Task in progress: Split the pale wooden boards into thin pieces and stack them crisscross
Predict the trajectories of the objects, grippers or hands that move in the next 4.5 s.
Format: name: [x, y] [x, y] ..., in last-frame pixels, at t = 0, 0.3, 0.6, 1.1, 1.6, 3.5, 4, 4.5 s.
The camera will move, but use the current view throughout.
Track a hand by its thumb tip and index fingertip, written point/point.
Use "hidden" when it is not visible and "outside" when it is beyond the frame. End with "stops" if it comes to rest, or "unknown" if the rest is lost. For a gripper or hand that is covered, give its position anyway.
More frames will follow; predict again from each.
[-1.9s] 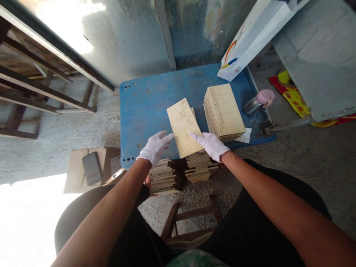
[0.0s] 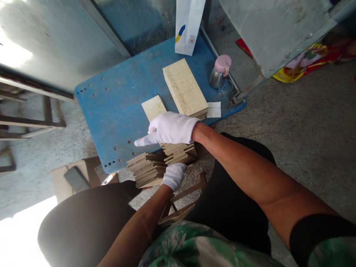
pale wooden board: [155, 111] [155, 111] [155, 111] [155, 111] [148, 120] [106, 174] [173, 176] [179, 162]
left hand: [185, 169]/[184, 170] [184, 165]/[184, 166] [167, 154]/[167, 148] [160, 140]/[160, 134] [159, 140]/[159, 134] unknown

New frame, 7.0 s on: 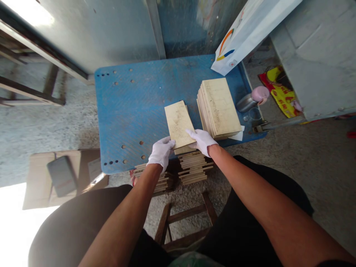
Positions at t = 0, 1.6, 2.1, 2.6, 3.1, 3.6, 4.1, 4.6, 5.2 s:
pale wooden board: [180, 125] hidden [201, 183] [198, 177] [193, 181] stops
pale wooden board: [184, 149] [184, 149] [184, 149] [184, 149] [184, 149] [184, 149] [179, 130] stops
right hand: [184, 129]/[186, 132] [195, 151]/[195, 150] [199, 145]/[200, 147] [197, 143]/[198, 144] [189, 141]/[196, 145] [194, 140]/[195, 145] [189, 140]/[192, 143] stops

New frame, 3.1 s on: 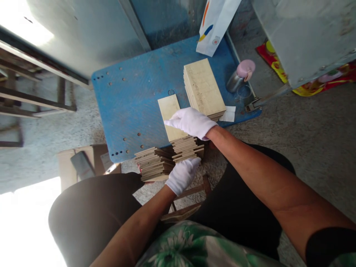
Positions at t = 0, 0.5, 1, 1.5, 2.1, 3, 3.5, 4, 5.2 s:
pale wooden board: [172, 117] [172, 117] [170, 118] [169, 118] [170, 117] [168, 114] [157, 112] [166, 156] [186, 198]
left hand: [197, 165]/[201, 161] [167, 137]/[167, 132] [167, 135]/[168, 131] [167, 134]/[163, 130] [168, 130]/[165, 127] [169, 123]/[171, 123] [151, 118]/[157, 118] [151, 180]/[167, 172] [176, 209]/[178, 190]
right hand: [162, 123]/[173, 128] [181, 126]/[184, 131] [179, 127]/[183, 130] [180, 126]/[182, 130] [180, 127]/[182, 130] [176, 126]/[178, 127] [168, 111]/[170, 115] [175, 98]/[170, 107] [190, 204]/[193, 189]

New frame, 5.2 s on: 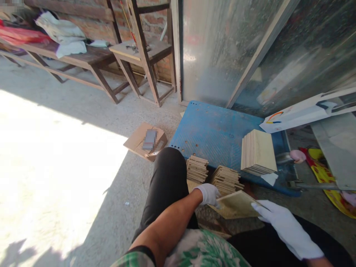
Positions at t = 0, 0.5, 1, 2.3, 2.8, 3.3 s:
pale wooden board: [236, 205] [228, 203] [225, 207] [225, 193] [224, 194] [229, 192]
left hand: [219, 211]/[220, 200] [223, 208]/[221, 206] [221, 209]/[220, 207] unknown
right hand: [253, 205]/[247, 201] [227, 206]/[225, 203] [225, 212]/[225, 204] [237, 189]/[238, 193] [229, 192]/[226, 196] [231, 189]/[229, 195]

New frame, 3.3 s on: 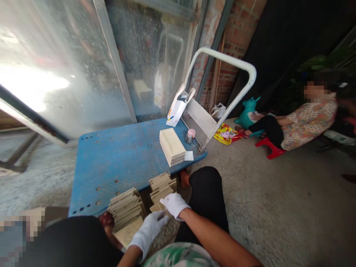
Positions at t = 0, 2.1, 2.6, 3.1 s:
pale wooden board: [161, 205] [164, 223] [162, 226] [159, 232]
left hand: [169, 218]/[171, 218] [159, 229]/[157, 220] [157, 228]/[158, 218] [156, 224]/[157, 214]

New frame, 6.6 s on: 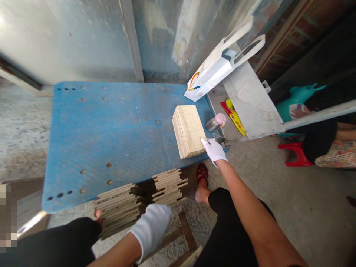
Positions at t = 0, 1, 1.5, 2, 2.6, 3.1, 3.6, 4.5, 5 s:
pale wooden board: [192, 128] [192, 129] [193, 128] [194, 128] [195, 129] [196, 131] [198, 140] [204, 160] [214, 183]
left hand: [165, 224]/[164, 218] [176, 213]/[180, 204] [186, 183]/[183, 173] [191, 151]/[189, 148] [198, 157]/[196, 157] [204, 161]/[198, 161] [215, 181]/[212, 173] [212, 171]/[209, 168] [215, 202]/[210, 200]
right hand: [203, 139]/[204, 144] [198, 145]/[204, 146] [200, 143]/[204, 146] [202, 145]/[204, 146] [207, 142]/[206, 147] [208, 144]/[208, 150] [211, 153]/[216, 160] [213, 141]/[212, 147] [220, 160]/[217, 162]

